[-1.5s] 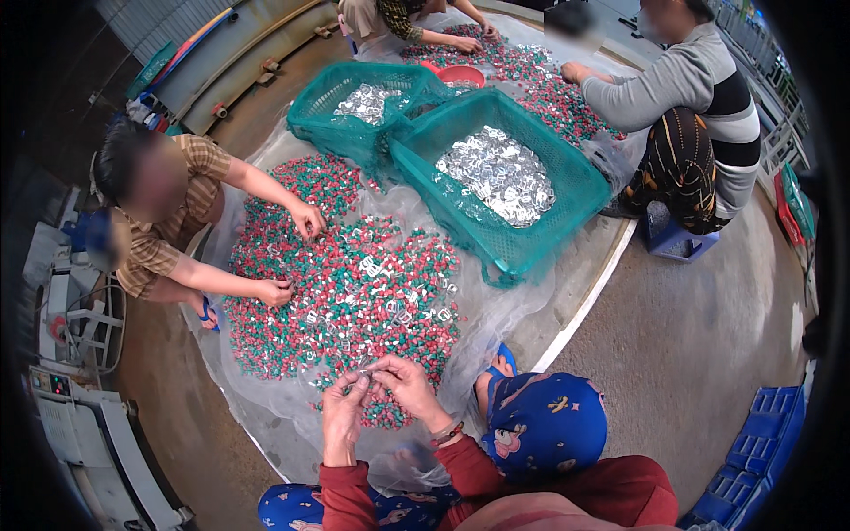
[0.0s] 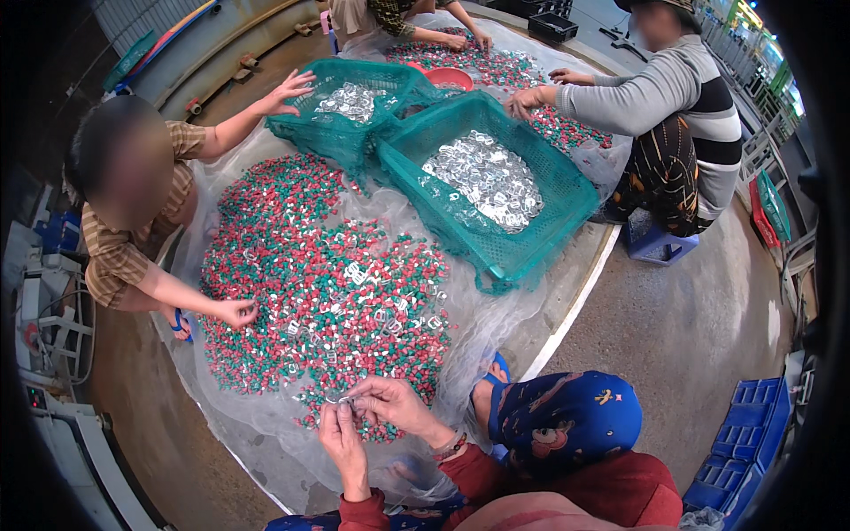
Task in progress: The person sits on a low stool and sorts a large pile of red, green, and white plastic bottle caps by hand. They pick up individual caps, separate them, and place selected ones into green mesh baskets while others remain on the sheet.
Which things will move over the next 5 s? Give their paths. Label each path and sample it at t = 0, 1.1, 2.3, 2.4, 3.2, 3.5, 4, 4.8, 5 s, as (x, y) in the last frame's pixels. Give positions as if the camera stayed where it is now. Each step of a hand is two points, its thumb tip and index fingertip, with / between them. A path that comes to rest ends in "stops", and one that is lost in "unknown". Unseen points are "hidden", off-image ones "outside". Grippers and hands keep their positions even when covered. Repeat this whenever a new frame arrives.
silver metal buckle: (345, 400) (341, 405) (368, 384) (368, 386) (363, 390) (353, 393) (416, 348) hidden hidden
left hand: (344, 405)/(352, 407) (345, 410)/(347, 421) (353, 389)/(352, 381) (349, 389)/(349, 382) (350, 392)/(351, 386) (340, 394)/(343, 385) (401, 352)/(402, 340) (372, 395)/(374, 384) (344, 410)/(343, 396)
right hand: (358, 403)/(347, 396) (355, 402)/(348, 399) (382, 379)/(379, 375) (381, 381)/(378, 377) (375, 392)/(366, 384) (398, 374)/(389, 367) (424, 326)/(411, 324) (416, 239)/(405, 220) (394, 314)/(386, 281)

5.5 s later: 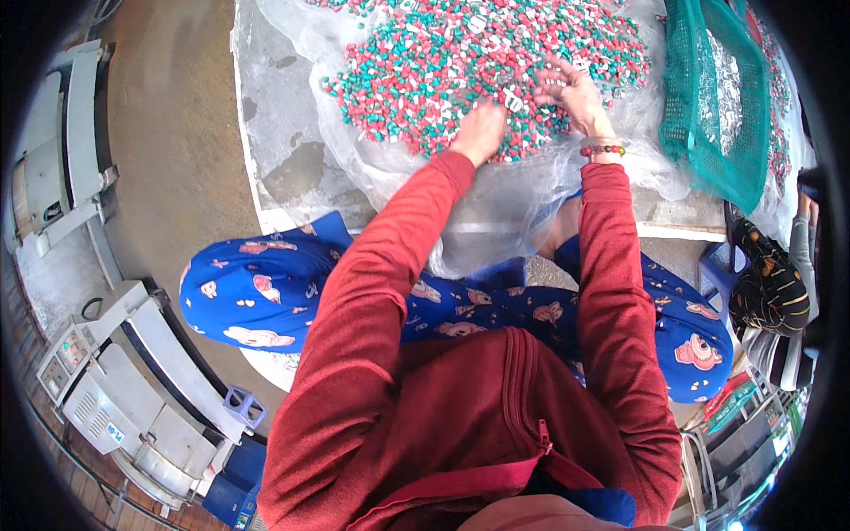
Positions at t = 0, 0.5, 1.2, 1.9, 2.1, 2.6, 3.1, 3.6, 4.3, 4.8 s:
handful of silver metal buckles: hidden hidden (483, 79) (499, 73) (456, 47) (482, 22) (528, 74) (536, 72) hidden hidden
handful of silver metal buckles: hidden hidden (608, 119) (615, 96) (617, 88) (622, 68) (703, 128) (602, 112) (630, 107) (633, 117)
left hand: (503, 128)/(496, 121) (467, 76)/(471, 67) (482, 64)/(499, 73) (501, 73)/(501, 79) (454, 18)/(463, 16) (491, 25)/(482, 22) (554, 53)/(557, 57) (536, 73)/(538, 73) (568, 77)/(574, 60) (580, 77)/(586, 61)
right hand: (548, 87)/(542, 59) (540, 94)/(541, 85) (619, 112)/(612, 106) (534, 86)/(543, 88) (550, 67)/(545, 83) (609, 47)/(613, 60) (686, 77)/(690, 104) (592, 106)/(596, 107) (621, 102)/(624, 98) (587, 96)/(583, 93)

